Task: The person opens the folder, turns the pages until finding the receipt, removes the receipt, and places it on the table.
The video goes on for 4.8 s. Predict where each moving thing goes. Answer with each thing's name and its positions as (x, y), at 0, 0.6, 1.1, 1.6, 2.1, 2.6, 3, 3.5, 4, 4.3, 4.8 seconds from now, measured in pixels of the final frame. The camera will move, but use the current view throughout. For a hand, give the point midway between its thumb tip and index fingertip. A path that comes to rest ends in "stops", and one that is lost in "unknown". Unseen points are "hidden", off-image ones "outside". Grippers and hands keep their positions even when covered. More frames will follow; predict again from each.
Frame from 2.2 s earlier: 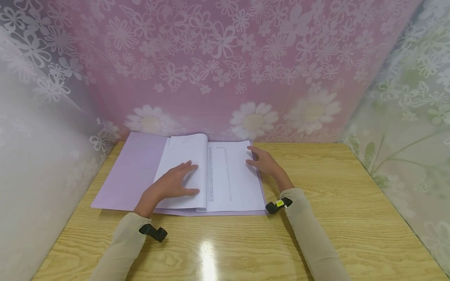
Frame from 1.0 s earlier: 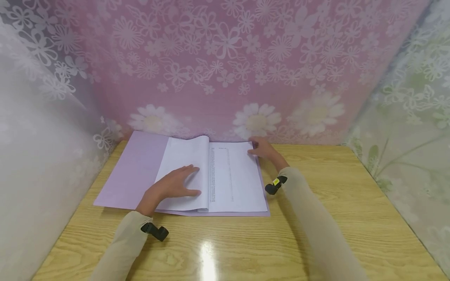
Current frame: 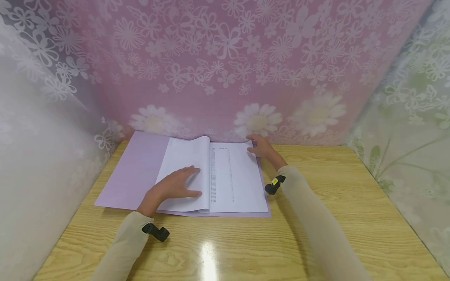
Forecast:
white printed page: (235, 177) (235, 177) (234, 176) (235, 174) (230, 173) (225, 172) (219, 170) (216, 171) (210, 172) (202, 173) (196, 173)
right hand: (251, 143) (251, 143) (256, 141) (256, 150) (248, 160) (234, 160) (228, 163) (226, 164) stops

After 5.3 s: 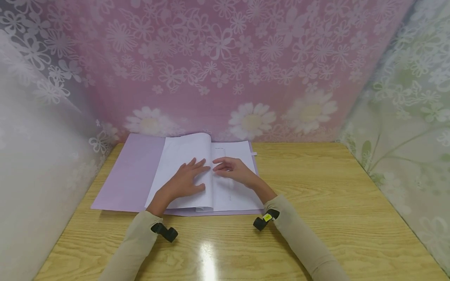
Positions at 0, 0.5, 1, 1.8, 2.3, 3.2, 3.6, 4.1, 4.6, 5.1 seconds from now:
white printed page: (187, 172) (186, 172) (182, 172) (179, 174) stops
right hand: (220, 167) (223, 163) (232, 156) (249, 147) (250, 146) (251, 146) (251, 145) (253, 142) (254, 145) (254, 151)

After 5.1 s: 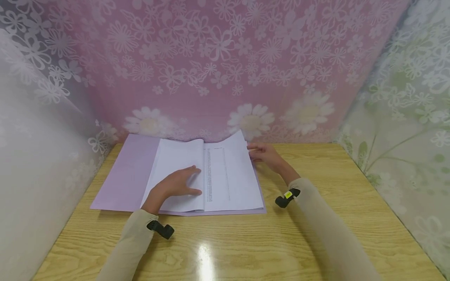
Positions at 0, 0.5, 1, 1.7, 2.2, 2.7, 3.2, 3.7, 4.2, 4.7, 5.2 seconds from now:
white printed page: (230, 173) (228, 173) (223, 173) (221, 169) (218, 169) (215, 169) (212, 170) (204, 171) (195, 171) (187, 171) (185, 171)
right hand: (253, 151) (248, 156) (237, 155) (230, 157) (226, 159) (224, 160) (222, 159) (220, 160) (217, 162) stops

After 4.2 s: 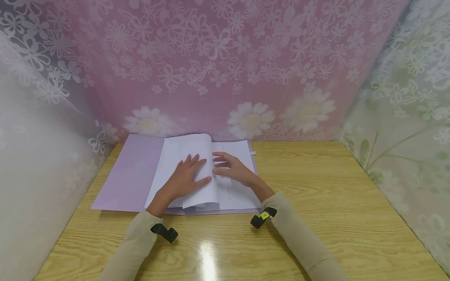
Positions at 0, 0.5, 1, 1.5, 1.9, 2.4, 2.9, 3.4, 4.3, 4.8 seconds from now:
white printed page: (195, 171) (186, 171) (185, 171) (182, 172) (177, 175) stops
left hand: (213, 168) (215, 172) (212, 173) (209, 175) (205, 175) (202, 176) (201, 177) unknown
right hand: (217, 162) (217, 164) (219, 165) (227, 159) (237, 154) (245, 150) (250, 149) (250, 151) (251, 148) (253, 145)

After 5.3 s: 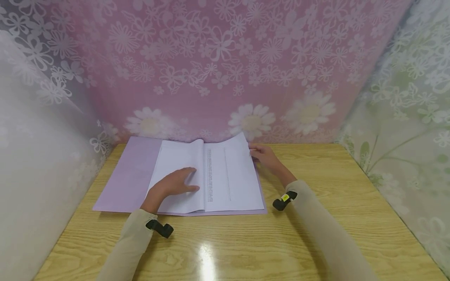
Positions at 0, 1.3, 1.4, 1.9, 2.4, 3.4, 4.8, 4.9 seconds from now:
white printed page: (231, 174) (221, 174) (220, 174) (219, 170) (216, 171) (214, 171) (195, 171) (194, 171)
right hand: (253, 149) (234, 159) (233, 158) (228, 162) (225, 163) stops

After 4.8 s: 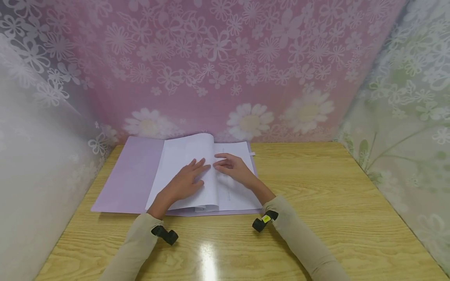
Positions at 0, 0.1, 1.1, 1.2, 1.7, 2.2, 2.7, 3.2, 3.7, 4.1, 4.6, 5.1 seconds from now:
white printed page: (193, 171) (193, 171) (190, 171) (190, 172) (187, 173) (182, 173) (180, 173) stops
white printed page: (235, 178) (235, 178) (235, 178) (235, 178) (235, 178) (235, 178) (235, 178) (235, 178) (225, 179) stops
left hand: (211, 173) (212, 173) (209, 175) (209, 175) (206, 175) (202, 177) (199, 177) stops
right hand: (220, 162) (220, 162) (238, 158) (240, 158) (246, 156) (249, 155) (251, 154) unknown

